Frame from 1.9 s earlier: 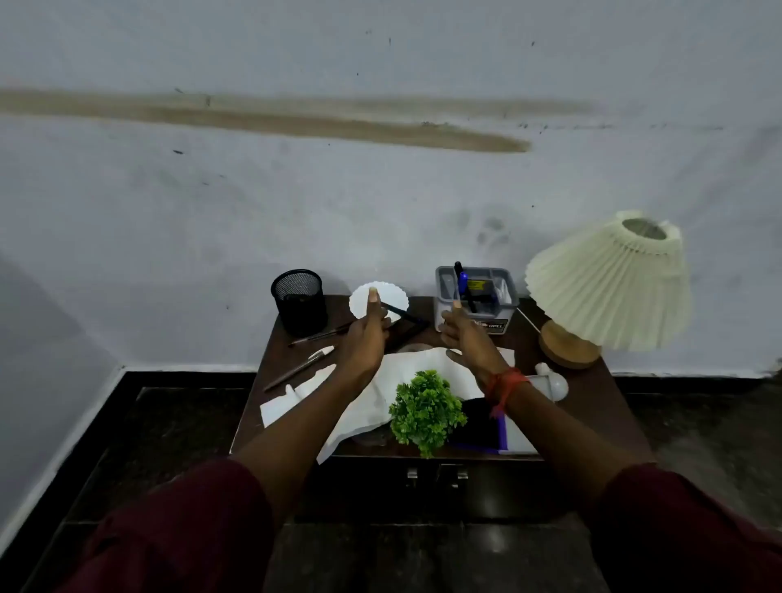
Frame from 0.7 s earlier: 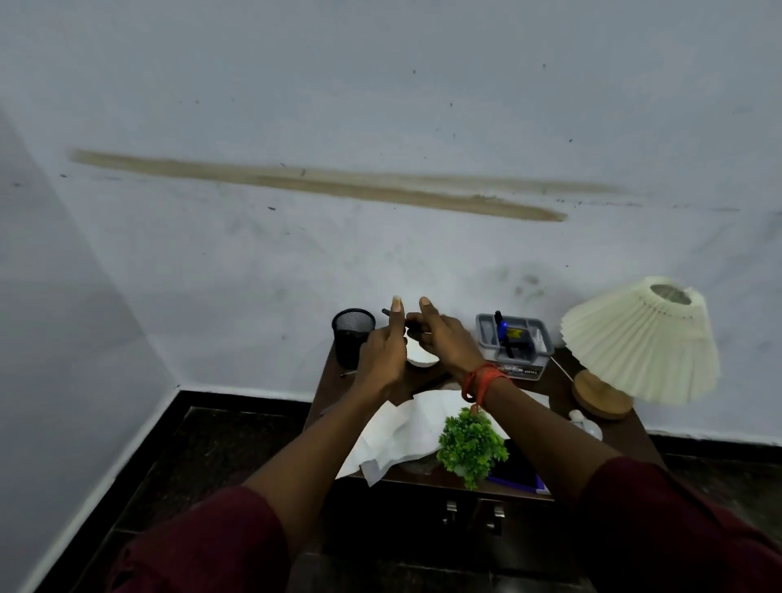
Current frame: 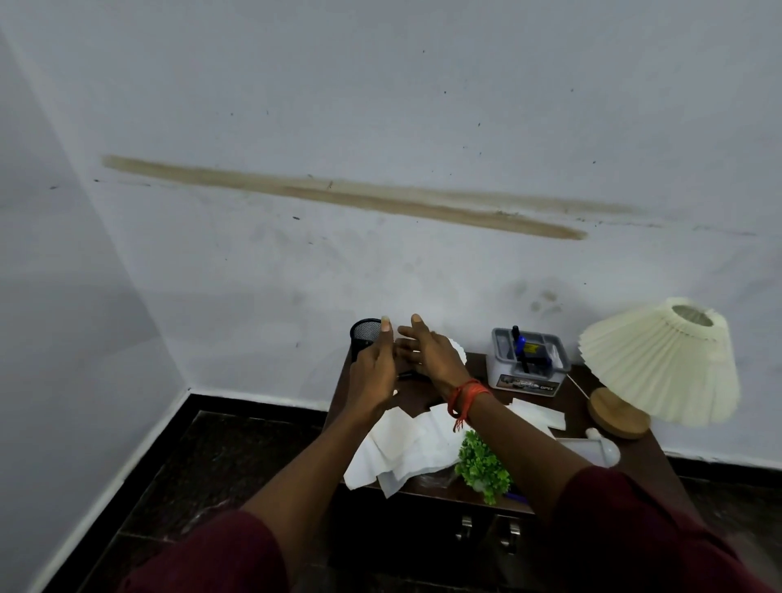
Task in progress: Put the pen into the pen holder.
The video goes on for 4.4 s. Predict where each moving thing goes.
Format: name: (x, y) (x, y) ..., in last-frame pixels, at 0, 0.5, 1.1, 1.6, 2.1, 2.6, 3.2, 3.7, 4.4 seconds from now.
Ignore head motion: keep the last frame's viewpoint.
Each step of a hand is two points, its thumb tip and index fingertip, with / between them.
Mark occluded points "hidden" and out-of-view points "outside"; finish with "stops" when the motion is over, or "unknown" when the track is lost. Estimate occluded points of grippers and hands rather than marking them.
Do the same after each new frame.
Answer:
small green potted plant: (484, 466) (484, 466) (484, 466) (488, 461) (491, 456) (494, 427) (465, 364) (450, 343) (444, 341)
left hand: (386, 319)/(411, 344) (406, 317)/(431, 358) (450, 409)/(465, 429) (460, 445)/(457, 448) (473, 441)/(473, 450) (471, 406)/(492, 445) (450, 343)/(465, 370) (438, 328)/(453, 354) (440, 328)/(448, 351)
right hand: (409, 314)/(392, 336) (446, 323)/(425, 334) (563, 421)/(532, 430) (525, 438)/(502, 461) (513, 441)/(489, 467) (516, 411)/(494, 438) (484, 353)/(467, 383) (461, 334)/(446, 356) (448, 332)/(440, 346)

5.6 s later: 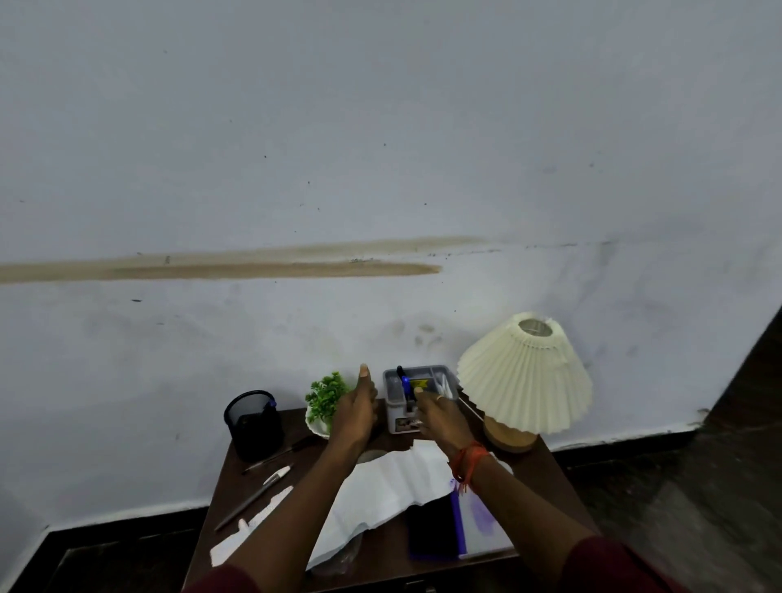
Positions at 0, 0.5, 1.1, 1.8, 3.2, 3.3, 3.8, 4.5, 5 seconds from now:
blue-capped pen: (407, 386) (407, 386) (405, 379) (396, 372) (205, 387) (208, 393) (217, 404) (228, 418) (228, 418)
black pen: hidden (422, 402) (428, 395) (423, 396) (265, 404) stops
left hand: (366, 367)/(384, 399) (404, 368)/(412, 381) (416, 382)/(395, 369) (401, 373)/(399, 368) (200, 392)/(197, 379) (202, 398)/(200, 385) (221, 407)/(222, 392) (359, 374)/(362, 372) (404, 367)/(412, 379)
right hand: (411, 393)/(402, 408) (435, 409)/(438, 401) (427, 409)/(432, 387) (428, 400)/(430, 390) (261, 399)/(261, 393) (260, 402)/(260, 396) (276, 412)/(274, 401) (399, 384)/(401, 380) (402, 398)/(399, 384)

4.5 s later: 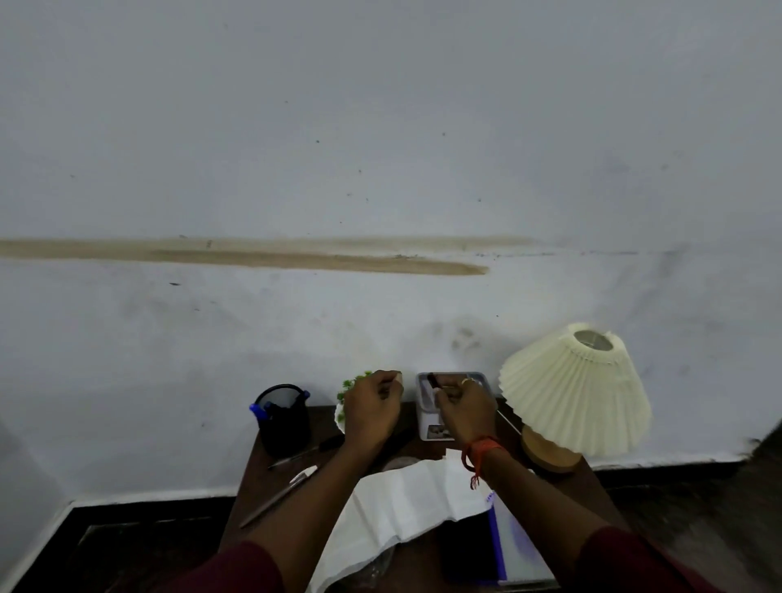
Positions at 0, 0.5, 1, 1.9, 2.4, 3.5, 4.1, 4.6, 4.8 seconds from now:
black marker pen: (436, 386) (445, 394) (439, 389) (308, 353) (276, 372) hidden hidden hidden hidden
left hand: (398, 377)/(400, 375) (446, 373)/(451, 386) (434, 365)/(443, 380) (293, 334)/(316, 347) (252, 352)/(278, 357) (269, 439)/(280, 442) (288, 460)/(298, 450) (293, 479)/(292, 459) (291, 483)/(286, 458)
right hand: (439, 390)/(440, 386) (440, 405)/(436, 390) (431, 393)/(428, 375) (295, 364)/(299, 338) (265, 379)/(269, 352) (313, 450)/(309, 439) (324, 480)/(309, 466) (320, 478)/(320, 464) (319, 480)/(319, 462)

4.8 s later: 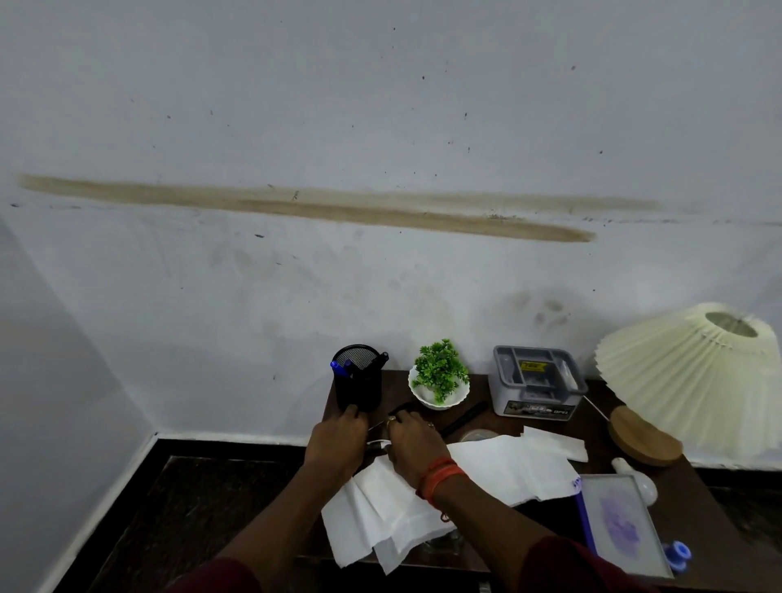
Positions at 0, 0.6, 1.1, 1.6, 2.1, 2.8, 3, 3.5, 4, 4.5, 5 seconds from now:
gray pen with white cap: (374, 445) (370, 452) (382, 422) (385, 365) (385, 358) (379, 360) (373, 359) stops
clear pen with black cap: (382, 421) (374, 426) (357, 396) (333, 357) (340, 354) hidden hidden hidden hidden hidden hidden
thick black pen: (464, 418) (464, 418) (464, 418) (464, 418) (464, 418) (464, 418) (464, 418) (464, 418) (464, 418) (456, 426) (448, 417)
left hand: (367, 443)/(361, 418) (350, 438)/(350, 423) (358, 415)/(346, 412) (347, 372)/(335, 364) (352, 361)/(346, 354) (357, 354)/(348, 341) (356, 351)/(347, 339) (411, 386)/(402, 386) (441, 433)/(434, 428) (439, 436)/(427, 437) (413, 427)/(410, 431)
right hand: (395, 443)/(393, 425) (389, 443)/(390, 433) (400, 418)/(396, 414) (411, 357)/(412, 352) (401, 349)/(400, 345) (392, 354)/(389, 348) (393, 356)/(389, 350) (447, 400)/(444, 399) (477, 410)/(482, 408) (467, 413)/(475, 409) (471, 404)/(469, 400)

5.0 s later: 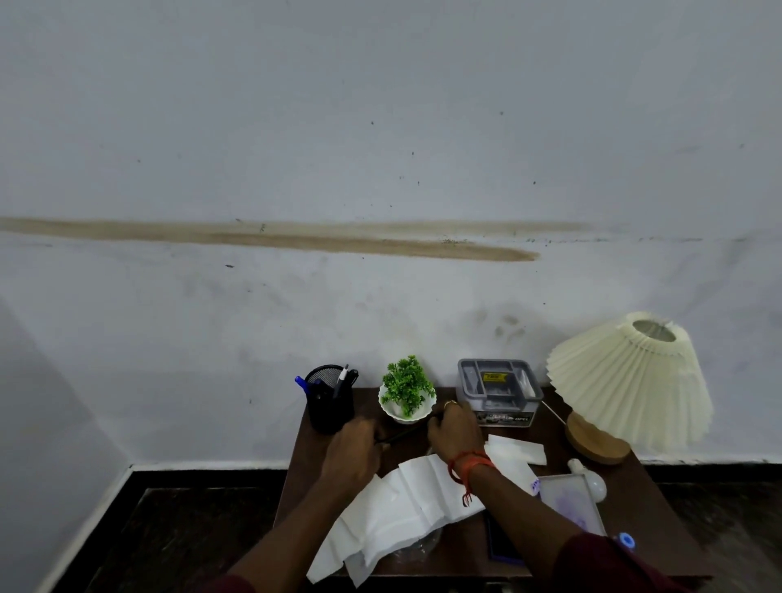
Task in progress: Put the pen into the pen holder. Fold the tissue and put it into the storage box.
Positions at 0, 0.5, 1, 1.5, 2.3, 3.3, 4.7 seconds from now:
thick black pen: (408, 429) (350, 404) (296, 376) (293, 385) hidden hidden hidden
white paper tissue: (351, 528) (351, 528) (351, 528) (351, 528) (351, 528) (329, 536) outside
left hand: (382, 442)/(379, 445) (345, 405)/(346, 404) (310, 372)/(315, 371) (296, 378)/(302, 377) (310, 449)/(314, 445) (308, 552)/(316, 556) (364, 546)/(407, 537)
right hand: (436, 416)/(435, 413) (403, 375)/(400, 369) (347, 359)/(342, 356) (339, 360)/(331, 357) (377, 434)/(369, 429) (373, 492)/(395, 483) (336, 447)/(348, 442)

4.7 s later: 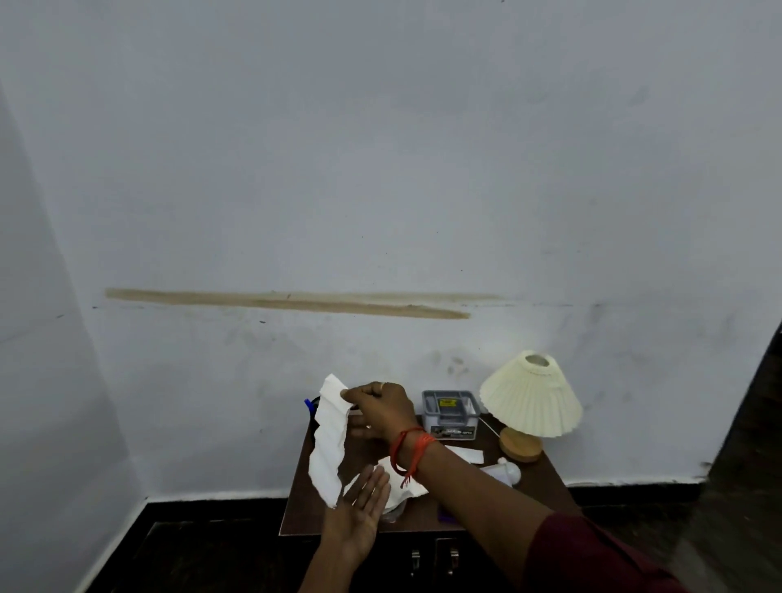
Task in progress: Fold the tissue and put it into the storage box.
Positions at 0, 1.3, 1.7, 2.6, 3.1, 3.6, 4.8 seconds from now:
white paper tissue: (329, 440) (333, 477) (335, 487) (347, 489) (369, 503) (401, 505) (414, 488)
left hand: (354, 478)/(380, 474) (297, 457)/(356, 449) (307, 453)/(368, 444) unknown
right hand: (344, 397)/(349, 400) (335, 499)/(343, 486) (332, 488)/(339, 442) (330, 504)/(340, 467) (382, 496)/(378, 480) (418, 507)/(413, 495) (427, 495)/(429, 491)

